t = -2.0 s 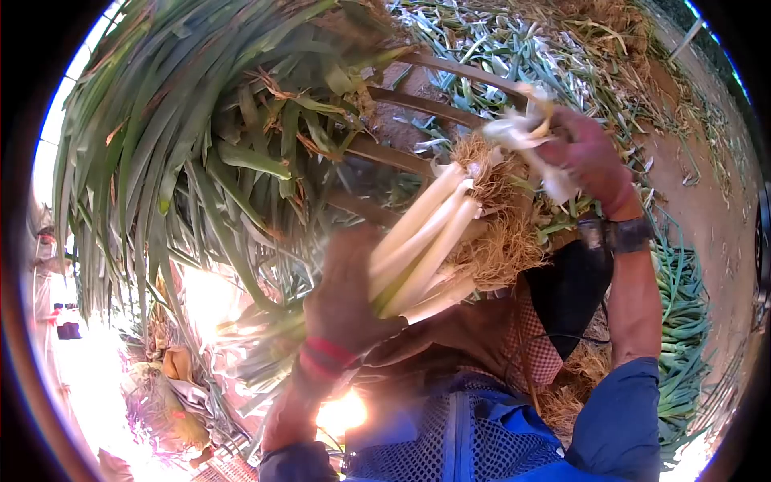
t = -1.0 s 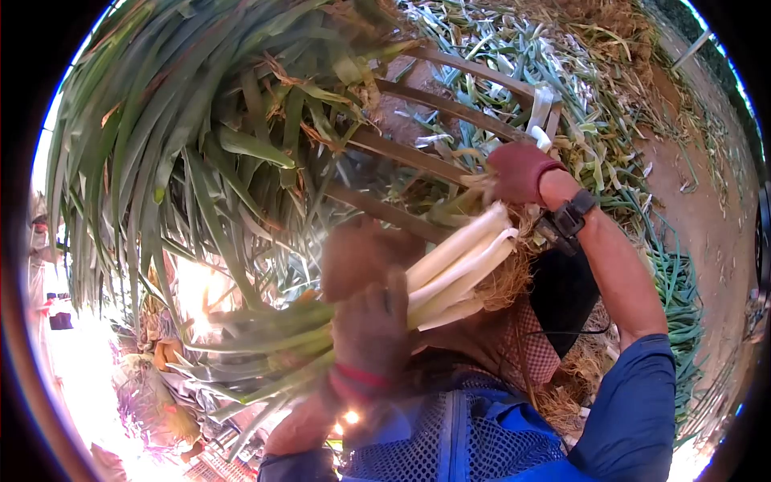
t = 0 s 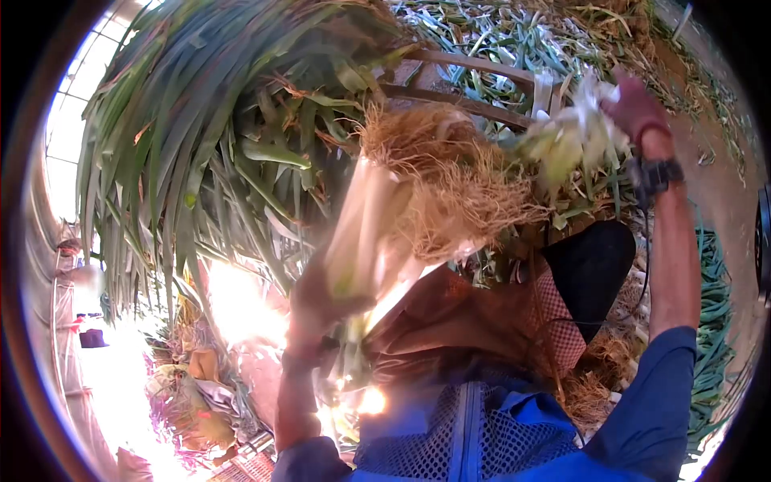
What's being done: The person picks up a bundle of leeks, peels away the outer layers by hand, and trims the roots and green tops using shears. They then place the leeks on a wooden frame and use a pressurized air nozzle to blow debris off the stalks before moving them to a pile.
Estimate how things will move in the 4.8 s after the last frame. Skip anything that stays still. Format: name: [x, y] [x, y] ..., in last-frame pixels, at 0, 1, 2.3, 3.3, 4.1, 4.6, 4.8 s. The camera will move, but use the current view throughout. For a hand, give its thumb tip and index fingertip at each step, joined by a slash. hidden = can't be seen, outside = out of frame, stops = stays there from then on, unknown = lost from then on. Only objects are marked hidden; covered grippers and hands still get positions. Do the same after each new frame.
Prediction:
bundle of leeks with roots: [361, 259] [370, 251] [362, 246] [363, 242] [354, 255] [376, 263] [386, 263]
handful of pale leek peelings: [576, 133] [553, 121] stops
left hand: [376, 298]/[336, 244] [380, 293]/[318, 233] [381, 304]/[345, 249] [381, 311]/[354, 260] [365, 307]/[336, 253] [392, 309]/[348, 216] [401, 309]/[356, 209]
right hand: [604, 90]/[617, 81] [462, 258]/[462, 233] [404, 188]/[406, 177] [555, 71]/[559, 58] [473, 256]/[460, 230] [477, 234]/[473, 221] [484, 224]/[469, 196]

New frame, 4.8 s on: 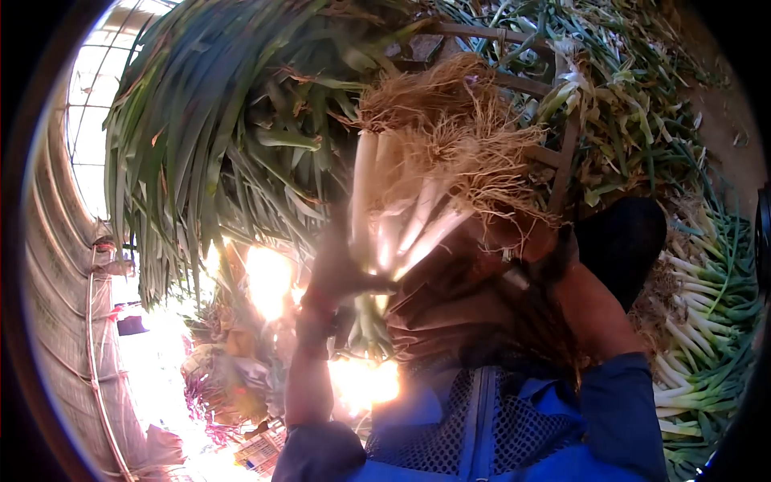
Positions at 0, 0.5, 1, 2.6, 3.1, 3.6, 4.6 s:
bundle of leeks with roots: [388, 239] [405, 220] [418, 254] [477, 219] [548, 227] hidden [668, 468]
left hand: [402, 284]/[358, 185] [429, 267]/[396, 181] [343, 269]/[316, 241] [537, 227]/[535, 189] [622, 221]/[634, 166] unknown
right hand: [491, 197]/[478, 168] [410, 207]/[402, 146] [471, 175]/[500, 167] [477, 195]/[496, 187] [559, 157]/[567, 164] unknown

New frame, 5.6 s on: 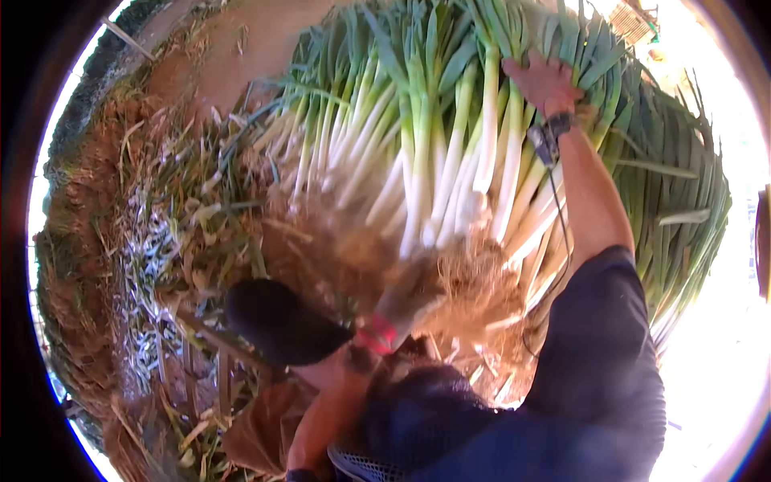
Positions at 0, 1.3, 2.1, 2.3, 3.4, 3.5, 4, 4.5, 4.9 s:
bundle of leeks with roots: [488, 139] [475, 160] [460, 167] [454, 162] [462, 172] [462, 172] [477, 174] [474, 180] [470, 173]
left hand: [440, 291]/[431, 253] [420, 306]/[415, 292] [430, 316]/[422, 291] [454, 350]/[437, 352] [276, 323]/[302, 302] [277, 329]/[301, 307] [376, 295]/[367, 263] [439, 294]/[444, 271] [435, 317]/[442, 294]
right hand: [509, 66]/[535, 51] [480, 195]/[476, 170] [462, 224]/[461, 214] [463, 205]/[467, 198] [493, 151]/[521, 124] [480, 137]/[520, 120] [545, 111]/[581, 91] [526, 94]/[558, 77] [524, 95]/[558, 74]

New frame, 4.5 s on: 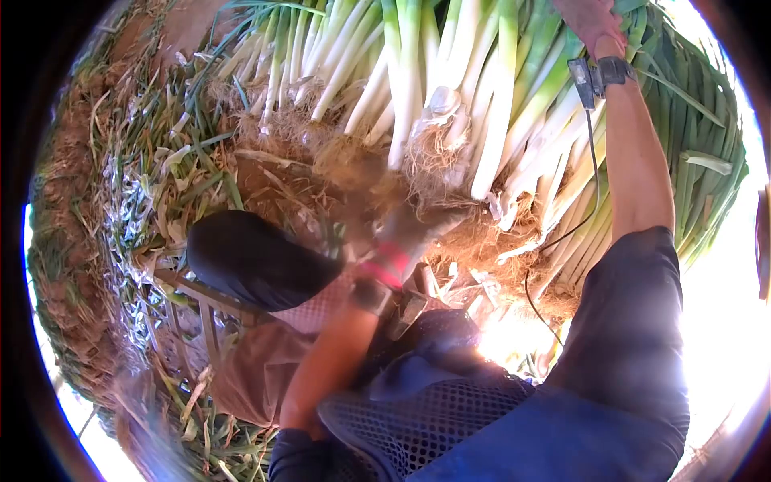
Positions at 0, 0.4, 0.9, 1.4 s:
bundle of leeks with roots: [482, 72] [475, 67] [479, 68] [466, 87]
left hand: [439, 212]/[444, 185] [433, 240]/[440, 214] [436, 280]/[458, 247] [412, 254]/[421, 231]
right hand: outside outside outside [537, 1]/outside

